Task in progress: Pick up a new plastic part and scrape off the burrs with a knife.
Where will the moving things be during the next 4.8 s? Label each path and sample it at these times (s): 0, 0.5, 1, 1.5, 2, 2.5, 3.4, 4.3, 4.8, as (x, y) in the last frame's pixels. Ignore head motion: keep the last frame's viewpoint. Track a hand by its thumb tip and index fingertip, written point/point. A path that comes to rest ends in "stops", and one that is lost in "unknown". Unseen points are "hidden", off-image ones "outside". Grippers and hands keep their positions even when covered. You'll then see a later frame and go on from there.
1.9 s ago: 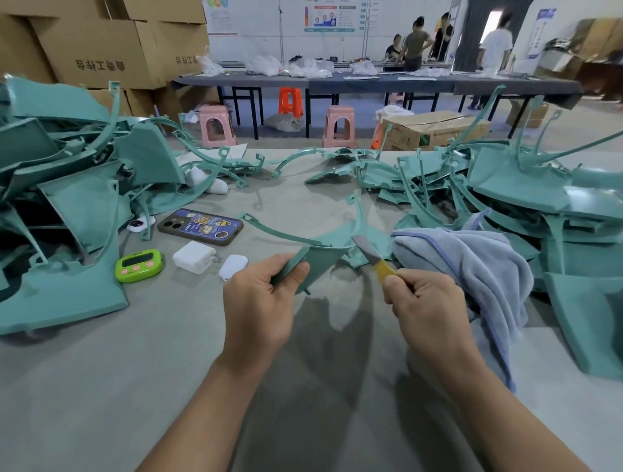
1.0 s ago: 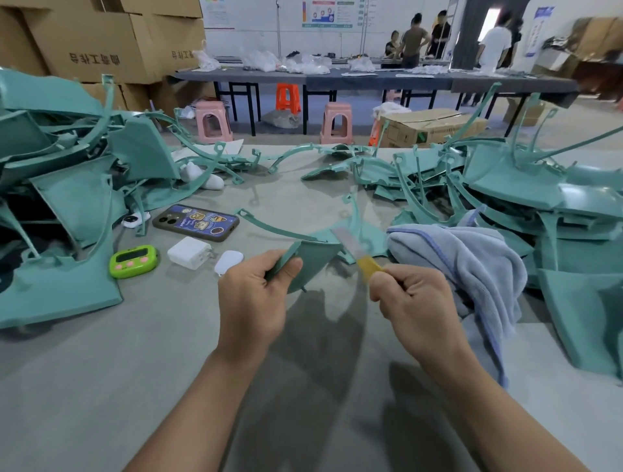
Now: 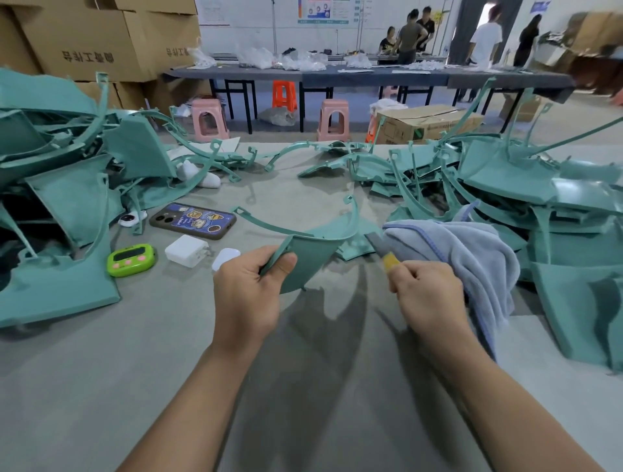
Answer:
teal plastic part with curved arm: (310, 256) (303, 258) (305, 266) (308, 267) (311, 258) (314, 260) (309, 273) (331, 293) (332, 295)
yellow-handled knife: (386, 256) (401, 247) (406, 234) (378, 244) (358, 256) (378, 239) (398, 237) (370, 255) (369, 254)
left hand: (289, 250)/(293, 270) (277, 240)/(282, 256) (276, 248)/(288, 253) (287, 247)/(301, 248) (293, 252)/(296, 271) (295, 249)/(299, 263) (284, 253)/(296, 257) (315, 270)/(321, 233) (324, 267)/(330, 232)
right hand: (395, 269)/(403, 290) (411, 265)/(413, 283) (408, 258)/(406, 281) (385, 268)/(386, 290) (371, 272)/(387, 297) (381, 257)/(387, 287) (394, 257)/(378, 272) (368, 272)/(353, 285) (366, 271)/(348, 280)

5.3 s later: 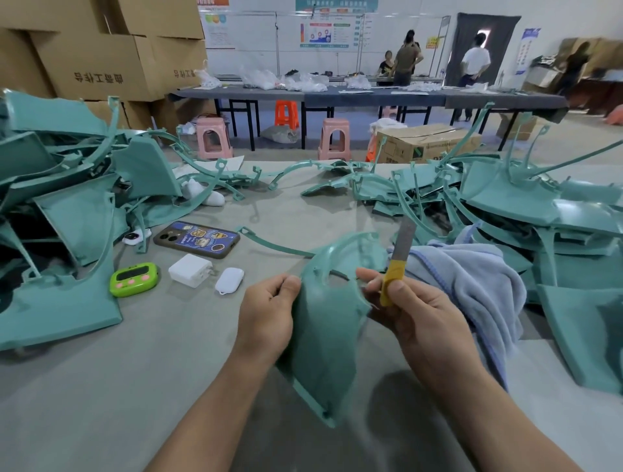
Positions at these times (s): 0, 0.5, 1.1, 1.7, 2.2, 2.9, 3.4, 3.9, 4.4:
teal plastic part with curved arm: (326, 326) (283, 338) (270, 334) (308, 332) (307, 343) (313, 348) (315, 344) (309, 335) (296, 322)
yellow-handled knife: (397, 263) (373, 277) (380, 268) (359, 285) (344, 309) (346, 290) (350, 304) (372, 289) (355, 298)
left hand: (293, 278)/(301, 296) (316, 305)/(314, 314) (307, 301)/(316, 310) (269, 266)/(266, 301) (291, 271)/(283, 304) (315, 282)/(331, 314) (302, 271)/(301, 303) (274, 265)/(276, 301) (254, 263)/(258, 295)
right hand: (387, 280)/(366, 289) (383, 291)/(382, 315) (390, 283)/(390, 307) (367, 296)/(354, 301) (347, 318)/(342, 335) (351, 306)/(343, 323) (350, 321)/(345, 340) (371, 308)/(358, 322) (356, 312)/(344, 319)

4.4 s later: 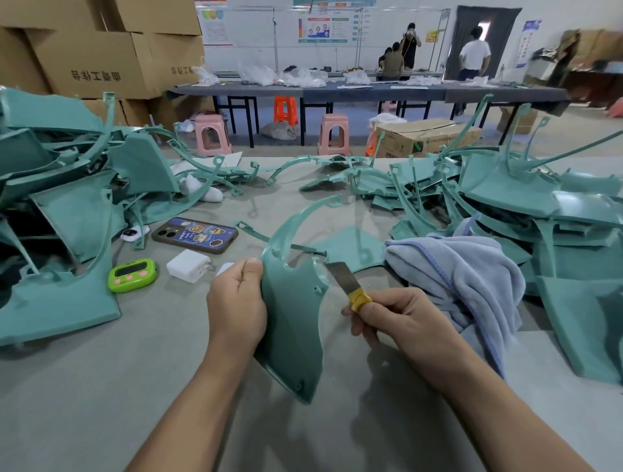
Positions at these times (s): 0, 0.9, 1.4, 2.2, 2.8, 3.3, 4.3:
teal plastic part with curved arm: (294, 316) (293, 313) (290, 310) (282, 301) (309, 279) (299, 283) (308, 256)
yellow-handled knife: (353, 291) (344, 302) (353, 313) (345, 341) (373, 276) (369, 283) (363, 278)
left hand: (252, 258)/(255, 290) (243, 265)/(253, 288) (238, 265)/(242, 294) (223, 268)/(232, 292) (284, 275)/(293, 264) (275, 275)/(284, 263) (284, 270)/(292, 269)
right hand: (354, 305)/(343, 313) (356, 311)/(340, 310) (364, 318)/(353, 322) (358, 337)/(338, 334) (376, 294)/(364, 299) (378, 296)/(368, 299) (370, 298)/(369, 315)

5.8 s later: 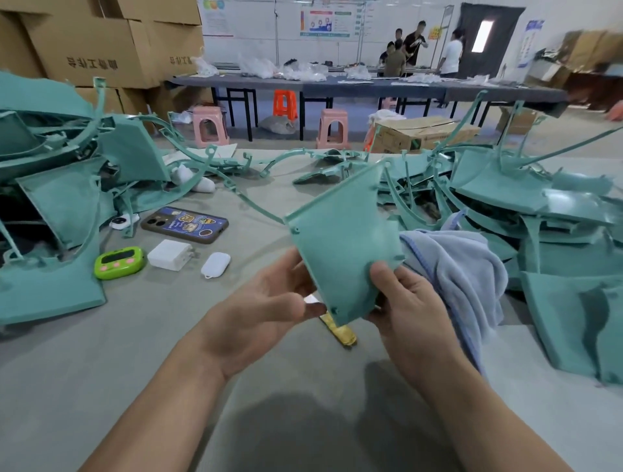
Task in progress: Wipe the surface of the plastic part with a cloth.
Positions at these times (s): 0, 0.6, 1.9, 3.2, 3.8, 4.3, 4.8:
teal plastic part with curved arm: (346, 248) (285, 248) (273, 265) (253, 289) (268, 294) (304, 329) (305, 302)
light blue cloth: (459, 275) (403, 242) (367, 260) (380, 305) (376, 299) (379, 255) (398, 259)
left hand: (317, 290)/(337, 251) (279, 284)/(296, 250) (245, 246)/(256, 248) (253, 248)/(293, 244) (264, 251)/(285, 265) (272, 246)/(272, 288) (261, 245)/(262, 280)
right hand: (369, 263)/(350, 274) (420, 252)/(404, 227) (393, 230)/(388, 226) (284, 232)/(289, 254) (306, 247)/(313, 257) (407, 176)/(378, 185) (311, 281)/(320, 237)

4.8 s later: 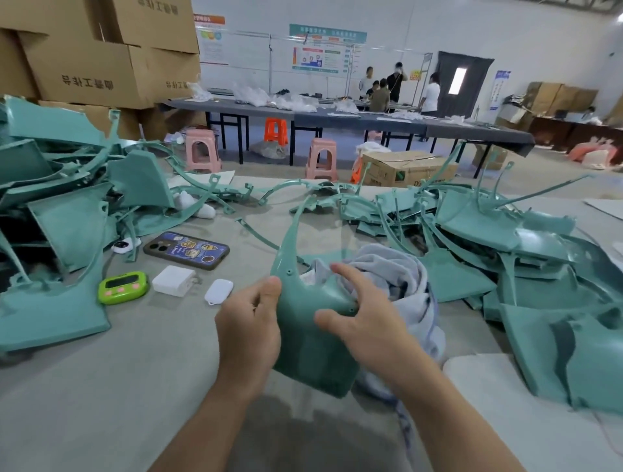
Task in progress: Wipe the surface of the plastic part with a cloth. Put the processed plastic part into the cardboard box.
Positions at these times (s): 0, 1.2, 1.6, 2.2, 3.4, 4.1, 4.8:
teal plastic part with curved arm: (310, 331) (281, 287) (314, 326) (482, 335) hidden hidden hidden
light blue cloth: (394, 292) (362, 300) (373, 300) (364, 290) stops
left hand: (270, 276)/(270, 309) (275, 288)/(290, 286) (295, 292)/(313, 294) (523, 430)/(508, 348) unknown
right hand: (316, 311)/(323, 270) (391, 313)/(387, 303) (364, 264)/(356, 258) (475, 332)/(448, 327) unknown

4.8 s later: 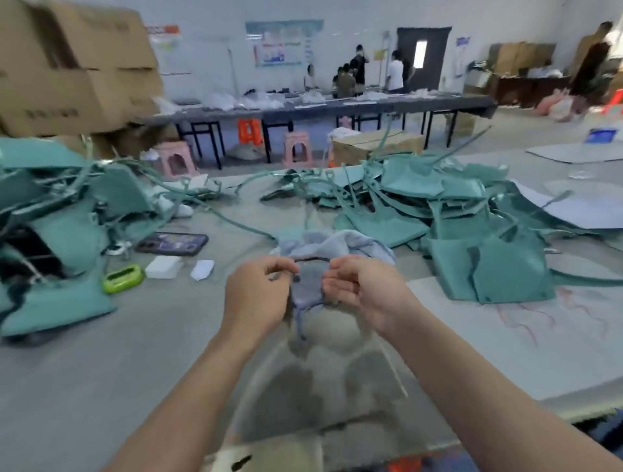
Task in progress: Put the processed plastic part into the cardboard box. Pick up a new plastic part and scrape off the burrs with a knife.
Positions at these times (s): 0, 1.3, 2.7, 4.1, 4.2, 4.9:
yellow-handled knife: hidden hidden hidden (269, 273) (265, 274) (266, 226)
teal plastic part with curved arm: (290, 236) (282, 248) (235, 239) (223, 244) (221, 244) (231, 243)
left hand: (284, 276)/(301, 269) (227, 262)/(228, 239) (229, 250)/(234, 241) (210, 250)/(211, 241) (213, 251)/(210, 236) (222, 244)/(208, 230)
right hand: (338, 273)/(330, 268) (294, 244)/(283, 240) (259, 228)/(253, 234) (280, 298)/(304, 293) (288, 295)/(302, 292) (303, 243)/(304, 259)

